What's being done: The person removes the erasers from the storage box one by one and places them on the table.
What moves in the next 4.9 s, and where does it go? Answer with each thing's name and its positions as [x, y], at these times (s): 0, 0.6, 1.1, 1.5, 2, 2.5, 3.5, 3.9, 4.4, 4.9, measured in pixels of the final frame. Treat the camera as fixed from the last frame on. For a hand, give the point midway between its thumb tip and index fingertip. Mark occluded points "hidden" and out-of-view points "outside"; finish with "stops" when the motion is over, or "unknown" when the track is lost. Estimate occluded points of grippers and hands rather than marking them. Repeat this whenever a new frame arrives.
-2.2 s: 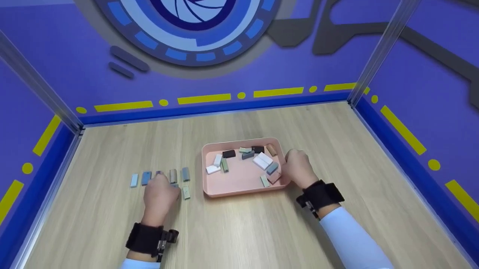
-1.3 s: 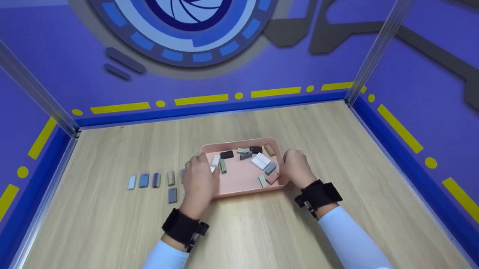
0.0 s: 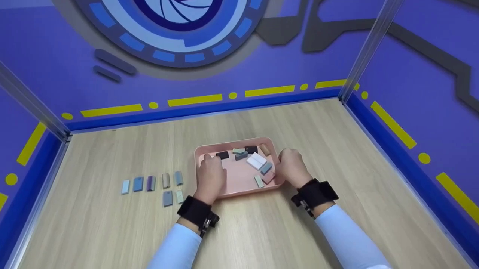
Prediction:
green eraser: hidden hidden [224, 168] [189, 165] [154, 185] [155, 195] [153, 198] stops
left hand: [225, 169] [225, 171] [226, 173] [196, 165] [161, 185] [161, 195] [157, 180] [191, 155] [219, 158] [220, 163]

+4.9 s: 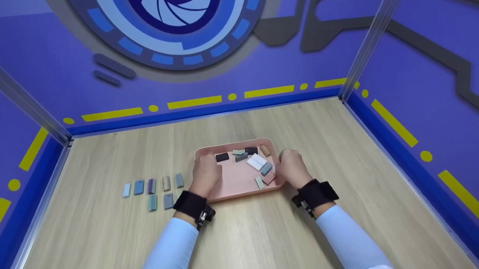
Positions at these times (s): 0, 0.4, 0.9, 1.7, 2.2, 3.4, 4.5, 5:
white eraser: hidden hidden [212, 157] [140, 176] [133, 200] [140, 200] [140, 204] [140, 204]
left hand: [221, 165] [217, 166] [213, 164] [145, 179] [137, 203] [145, 199] [230, 157] [232, 163]

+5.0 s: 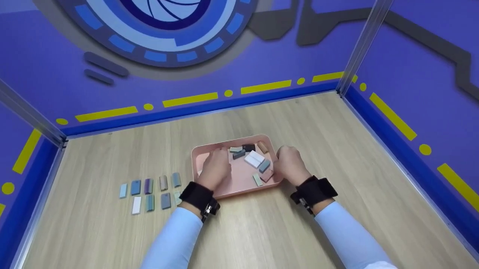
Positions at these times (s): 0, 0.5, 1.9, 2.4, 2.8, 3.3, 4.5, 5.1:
black eraser: hidden hidden [152, 169] [139, 186] [128, 200] [130, 210] [125, 207] [125, 207]
left hand: [230, 161] [229, 167] [158, 170] [124, 200] [125, 208] [129, 207] [198, 176] [197, 174]
right hand: [280, 165] [282, 166] [281, 165] [280, 166] [280, 166] [281, 165] [261, 155] [215, 171]

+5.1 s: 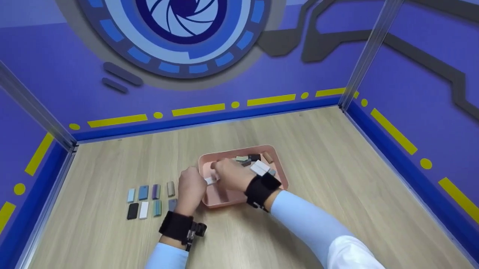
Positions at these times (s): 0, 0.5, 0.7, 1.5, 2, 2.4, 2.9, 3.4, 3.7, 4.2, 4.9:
white eraser with a dot: [210, 180] [232, 169] [241, 164] [276, 145] [296, 150] [293, 151] stops
right hand: [221, 178] [216, 187] [216, 187] [277, 152] [298, 155] [299, 157] [298, 158] [270, 147] [251, 154] [250, 166] [248, 168]

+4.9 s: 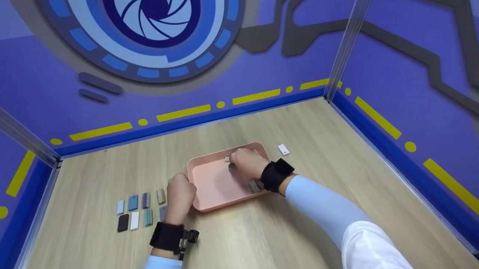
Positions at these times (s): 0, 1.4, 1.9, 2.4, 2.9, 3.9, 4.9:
dark gray eraser: [232, 166] [297, 140] [295, 146] stops
right hand: [237, 168] [302, 142] [300, 147] [301, 147] [288, 141] [247, 174] [244, 180]

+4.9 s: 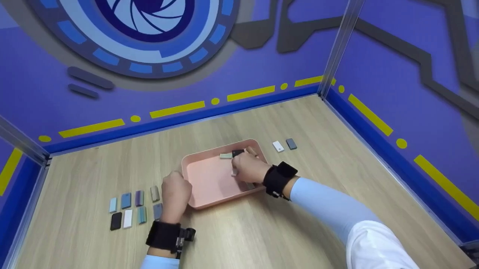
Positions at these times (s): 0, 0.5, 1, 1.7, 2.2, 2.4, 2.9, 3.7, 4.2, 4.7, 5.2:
white eraser: hidden [239, 151] [279, 129] [300, 134] [298, 137] stops
right hand: [239, 176] [243, 155] [281, 133] [302, 141] [302, 144] [303, 144] [300, 138] [243, 154] [246, 165] stops

